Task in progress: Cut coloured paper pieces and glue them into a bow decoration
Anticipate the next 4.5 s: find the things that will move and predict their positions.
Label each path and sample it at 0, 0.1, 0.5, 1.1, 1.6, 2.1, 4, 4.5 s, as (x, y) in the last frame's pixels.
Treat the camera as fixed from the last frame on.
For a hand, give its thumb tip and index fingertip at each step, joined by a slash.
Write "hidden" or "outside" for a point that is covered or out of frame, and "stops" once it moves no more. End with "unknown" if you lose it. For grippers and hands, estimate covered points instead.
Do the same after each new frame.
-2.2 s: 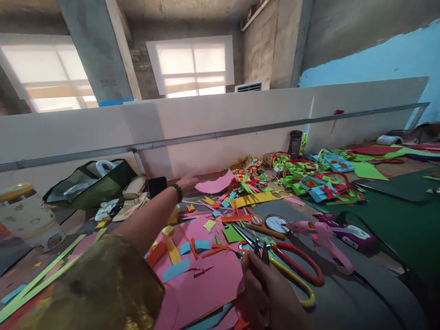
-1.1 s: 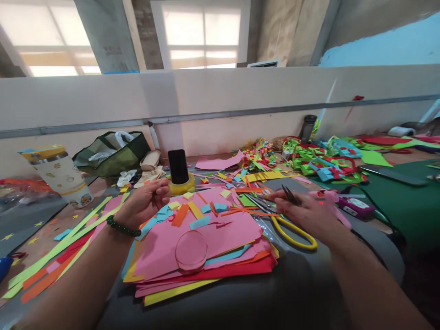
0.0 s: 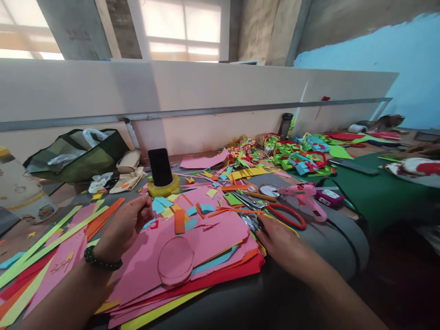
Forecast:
left hand: (151, 197)/(147, 206) (149, 197)/(145, 206) (157, 201)/(155, 220) (207, 249)/(210, 243) (208, 246)/(209, 247) (207, 246)/(203, 250) (205, 252)/(203, 258) (206, 249)/(203, 256)
right hand: (260, 231)/(254, 224) (261, 229)/(257, 225) (252, 208)/(245, 201) (249, 212)/(247, 214) (229, 192)/(230, 195) (228, 218)/(233, 223) (317, 240)/(318, 244) (236, 208)/(229, 206)

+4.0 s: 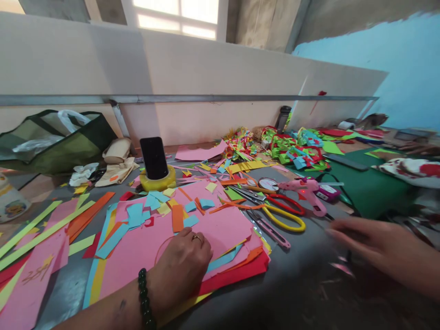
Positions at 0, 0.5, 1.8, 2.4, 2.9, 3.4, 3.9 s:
thin orange paper strip: (220, 208) (220, 208) (220, 208) (220, 208) (236, 209) (225, 210) (228, 215)
thin orange paper strip: hidden hidden (239, 213) (238, 210) (236, 208) (230, 215) (235, 222)
left hand: (208, 251)/(205, 257) (208, 248)/(204, 255) (209, 248)/(203, 254) (210, 246)/(209, 251) (246, 257)/(236, 231) (225, 248)/(224, 250) (211, 253)/(222, 246)
right hand: (324, 237)/(324, 241) (238, 204)/(230, 201) (265, 205)/(268, 212) (252, 197)/(250, 200) (249, 199)/(251, 203) (247, 203)/(247, 207) (228, 195)/(230, 200)

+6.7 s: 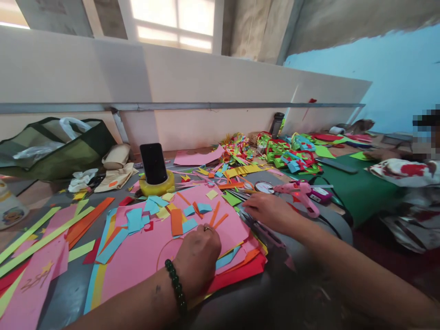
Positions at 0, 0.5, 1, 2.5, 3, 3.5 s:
right hand: (247, 208)/(243, 210) (266, 208)/(264, 213) (309, 261)/(294, 261) unknown

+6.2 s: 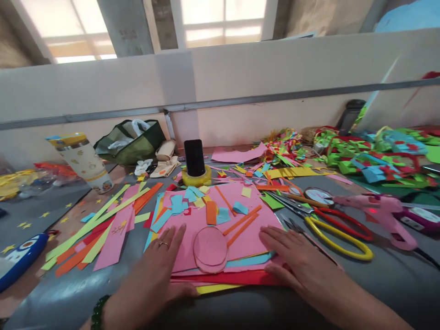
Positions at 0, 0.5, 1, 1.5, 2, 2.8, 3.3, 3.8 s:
pink paper circle: (210, 249) (210, 249) (210, 249) (210, 249) (219, 252) (209, 253) (196, 223) (194, 228)
thin orange paper strip: (242, 220) (242, 220) (242, 220) (242, 220) (242, 220) (242, 220) (238, 215) (250, 213)
left hand: (196, 287)/(183, 231) (189, 226)/(186, 227) unknown
right hand: (265, 264)/(257, 236) (272, 267)/(265, 244) (270, 263)/(264, 245) (251, 256)/(238, 249) (248, 256)/(240, 251) (261, 231)/(251, 217) (251, 203)/(244, 197) (259, 259)/(260, 263)

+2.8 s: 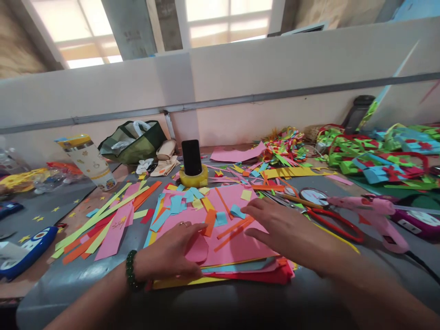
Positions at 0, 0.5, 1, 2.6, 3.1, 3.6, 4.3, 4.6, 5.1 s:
pink paper circle: (197, 247) (187, 220) stops
long wide orange paper strip: (113, 216) (113, 216) (113, 216) (99, 224) (130, 200) (143, 194) (144, 189) (147, 186) (127, 182)
thin orange paper strip: (232, 228) (227, 213) (241, 212) stops
thin orange paper strip: (232, 237) (226, 222) stops
bunch of orange paper offcuts: (268, 188) (268, 188) (268, 188) (268, 188) (268, 188) (268, 188) (269, 177) (273, 168) (264, 187)
left hand: (197, 272)/(207, 227) (193, 237)/(196, 201) (246, 289)/(237, 238) (148, 193)/(142, 195) (150, 194)/(145, 198) (148, 188)/(147, 190) (146, 179)/(146, 181) (145, 179)/(145, 182) unknown
right hand: (248, 228)/(240, 215) (241, 202)/(236, 196) (242, 254)/(244, 259) unknown

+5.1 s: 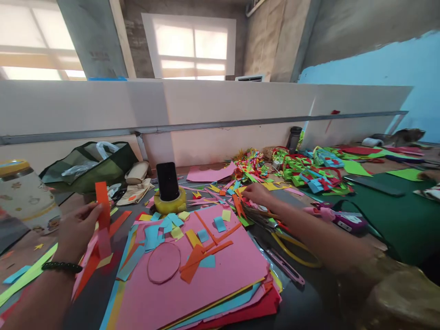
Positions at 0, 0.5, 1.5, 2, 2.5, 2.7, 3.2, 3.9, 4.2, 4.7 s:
pale yellow-green paper strip: (11, 279) (11, 279) (51, 291) (68, 238) (64, 192) (156, 217) (176, 224) (185, 218) (183, 221) (198, 245)
long wide orange paper strip: (82, 222) (38, 221) (64, 261) stops
right hand: (238, 191)/(240, 191) (244, 219)/(242, 204) (244, 257)/(240, 245) (247, 258)/(240, 252) (262, 241)/(256, 220) (231, 227)/(204, 220) (182, 248)/(184, 257) (190, 228)/(199, 244) (190, 230)/(199, 243) (202, 211)/(208, 203)

